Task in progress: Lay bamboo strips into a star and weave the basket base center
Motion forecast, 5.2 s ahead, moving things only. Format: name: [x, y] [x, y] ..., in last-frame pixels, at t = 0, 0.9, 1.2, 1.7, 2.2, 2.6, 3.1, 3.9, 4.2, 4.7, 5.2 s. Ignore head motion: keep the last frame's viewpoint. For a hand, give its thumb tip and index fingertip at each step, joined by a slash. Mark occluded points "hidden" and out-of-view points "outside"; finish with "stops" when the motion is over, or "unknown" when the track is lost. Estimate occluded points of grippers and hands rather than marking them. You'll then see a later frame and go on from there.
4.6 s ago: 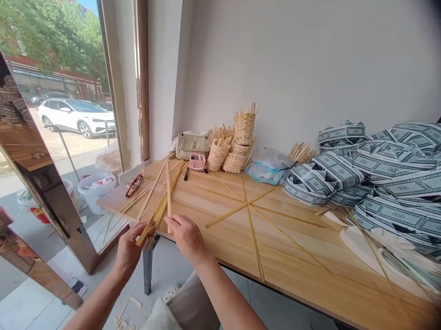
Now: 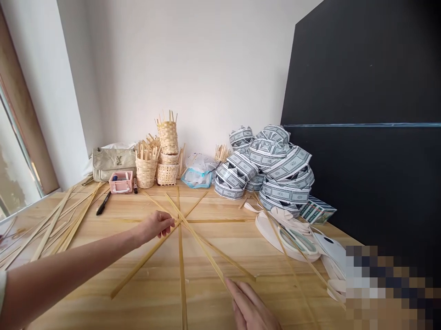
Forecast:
bamboo strip: hidden [187, 229] [188, 232] [188, 234] [188, 234] [188, 235] [187, 234] [191, 242] [194, 250] stops
left hand: [178, 220]/[174, 229] [177, 224]/[182, 220] [178, 224]/[183, 221] [172, 221]/[182, 218] [173, 224]/[183, 220] [173, 224]/[183, 220] [173, 224]/[183, 220] [177, 223]/[180, 227] [182, 225]/[179, 226] [171, 215]/[172, 214] [18, 277]/[31, 276]

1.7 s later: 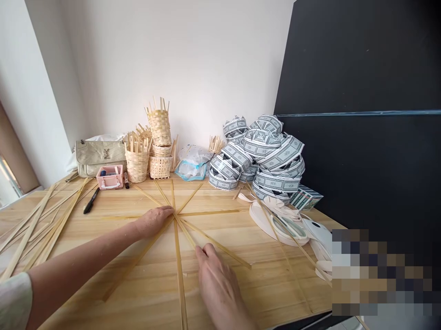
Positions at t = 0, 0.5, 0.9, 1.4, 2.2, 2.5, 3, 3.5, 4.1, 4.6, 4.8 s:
bamboo strip: [183, 228] [183, 228] [183, 228] [183, 228] [187, 236] [190, 244] stops
left hand: [166, 216]/[177, 212] [168, 219]/[178, 214] [167, 219]/[177, 214] [168, 219]/[178, 214] [172, 217]/[175, 221] [177, 220]/[174, 220] [165, 210]/[167, 209] outside outside unknown
right hand: [206, 260]/[196, 261] [203, 254]/[195, 262] [208, 266]/[195, 261] [207, 264]/[195, 264] [228, 292]/[209, 273] unknown

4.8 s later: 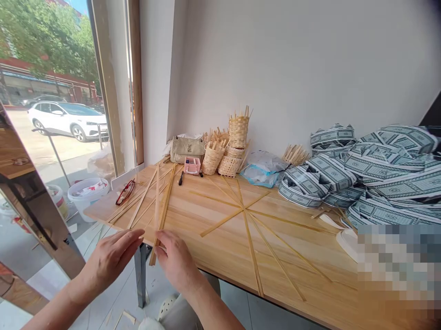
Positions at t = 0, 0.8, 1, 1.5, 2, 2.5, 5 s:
bamboo strip: [157, 204] [155, 214] [152, 206] [161, 200] [158, 198] [167, 203] [246, 226]
left hand: [138, 243]/[144, 235] [146, 248]/[148, 244] [152, 247]/[148, 246] [148, 218]/[158, 211] [159, 213]/[164, 216] [147, 204]/[153, 200] [259, 228]/[253, 217]
right hand: [158, 247]/[151, 235] [161, 249]/[153, 252] [157, 246]/[148, 234] [159, 244]/[147, 239] [159, 249]/[150, 247] [163, 246]/[156, 232] [212, 312]/[210, 289]

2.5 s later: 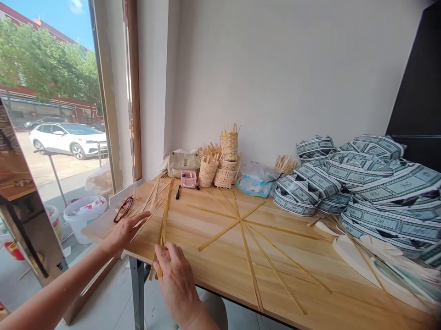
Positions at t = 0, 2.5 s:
bamboo strip: [165, 218] [235, 236]
left hand: [145, 220]/[151, 216] [246, 237]/[242, 227]
right hand: [161, 263]/[154, 248] [207, 324]/[205, 300]

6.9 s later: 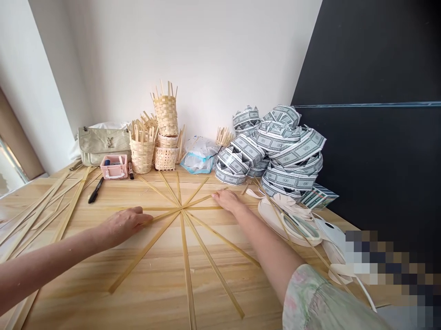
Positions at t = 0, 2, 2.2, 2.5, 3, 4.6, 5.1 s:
bamboo strip: [181, 208] [185, 207] [186, 207] [186, 207] [187, 206] [172, 214] [172, 214]
left hand: [142, 224]/[152, 224] [172, 216]/[180, 218] [178, 216]/[184, 216] [176, 215]/[185, 216] [176, 216]/[185, 216] [72, 248]/[77, 251] outside

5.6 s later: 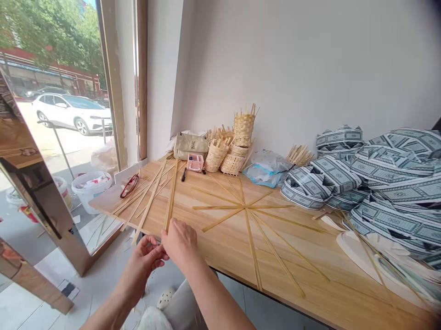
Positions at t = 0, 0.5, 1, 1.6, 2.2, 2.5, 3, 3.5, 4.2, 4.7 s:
left hand: [165, 245]/[157, 246] [156, 245]/[155, 245] [159, 233]/[163, 224] [175, 222]/[175, 219] [174, 222]/[175, 218] [174, 222]/[171, 223] [175, 221]/[171, 219] [174, 221]/[172, 218] [166, 214]/[165, 215] [170, 220]/[169, 217]
right hand: [165, 231]/[168, 230] [173, 227]/[173, 227] [174, 223]/[177, 224] [174, 226]/[177, 220] [174, 223]/[172, 224] [173, 226]/[168, 228] [172, 228]/[166, 232] [172, 228]/[166, 231] [174, 229]/[165, 224] [171, 230]/[166, 226]

